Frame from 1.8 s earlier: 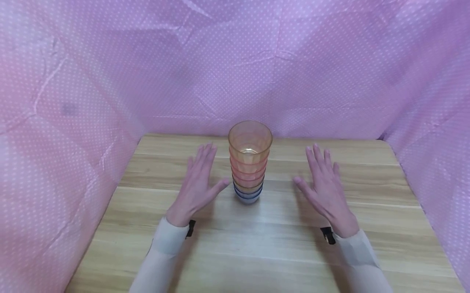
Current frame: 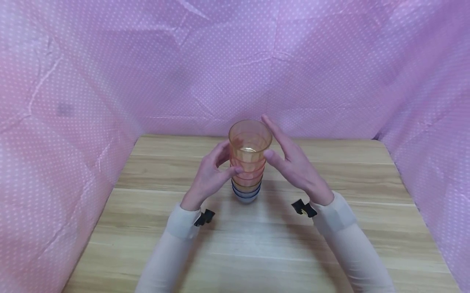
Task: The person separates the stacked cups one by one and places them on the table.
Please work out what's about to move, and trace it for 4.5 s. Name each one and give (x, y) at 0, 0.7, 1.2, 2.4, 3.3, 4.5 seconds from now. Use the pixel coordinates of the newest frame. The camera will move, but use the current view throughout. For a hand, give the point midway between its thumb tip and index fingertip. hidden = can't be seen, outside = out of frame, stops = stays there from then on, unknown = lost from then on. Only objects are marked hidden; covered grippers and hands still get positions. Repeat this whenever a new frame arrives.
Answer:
translucent yellow cup: (250, 142) (248, 141) (248, 142) (248, 142) (251, 136) (305, 133)
right hand: (262, 132) (251, 141) (249, 144) (248, 143) (251, 137) (308, 133)

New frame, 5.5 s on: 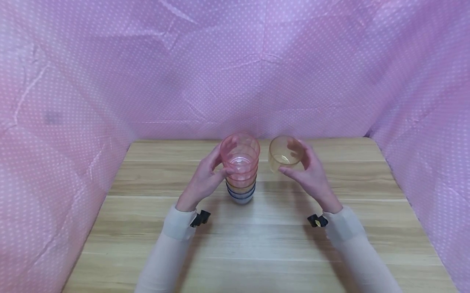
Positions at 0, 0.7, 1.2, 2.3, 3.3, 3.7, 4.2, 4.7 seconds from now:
translucent yellow cup: (285, 155) (284, 163) (282, 166) (283, 168) (278, 165) stops
right hand: (286, 154) (284, 161) (283, 166) (285, 166) (282, 152) (259, 153) (252, 154) (251, 154)

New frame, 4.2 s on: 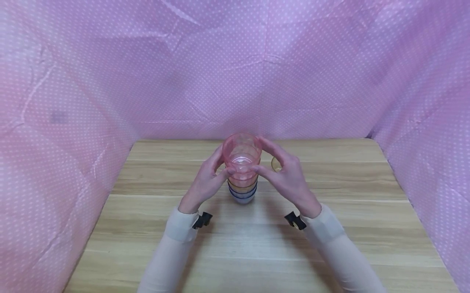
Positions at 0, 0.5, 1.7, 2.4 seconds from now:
right hand: (253, 154) (253, 154) (243, 152) (243, 151)

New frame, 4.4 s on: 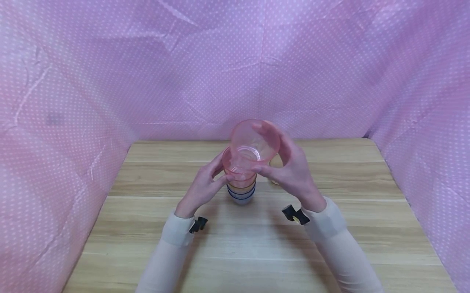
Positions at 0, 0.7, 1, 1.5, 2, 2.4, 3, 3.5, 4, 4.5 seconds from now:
translucent pink cup: (253, 145) (284, 145) (298, 149) (314, 154) (325, 155) (323, 157) (319, 164) (315, 168) (312, 170) (312, 171)
right hand: (257, 143) (285, 145) (299, 147) (313, 150) (324, 154) (326, 158) (319, 162) (316, 166) (314, 170) (313, 170)

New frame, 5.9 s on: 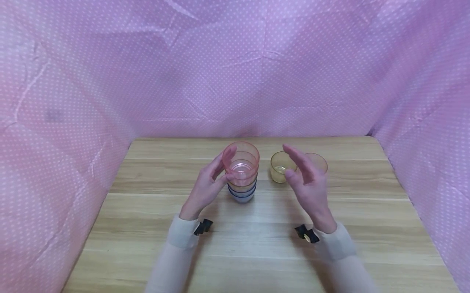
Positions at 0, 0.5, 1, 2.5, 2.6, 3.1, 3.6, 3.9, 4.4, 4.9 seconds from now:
right hand: (286, 159) (257, 159) (248, 160) (246, 159) (245, 160) (241, 162) stops

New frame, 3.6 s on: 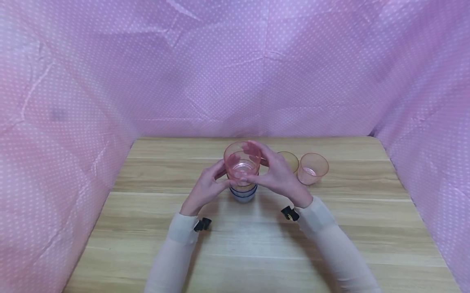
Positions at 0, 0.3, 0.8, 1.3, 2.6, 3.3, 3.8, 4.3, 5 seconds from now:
translucent pink cup: (242, 161) (242, 161) (243, 162) (243, 161) (267, 146) (304, 143) (323, 146) (340, 149) (358, 154)
right hand: (243, 161) (243, 162) (241, 162) (241, 163) (268, 145) (305, 143) (324, 145) (341, 147) (359, 152)

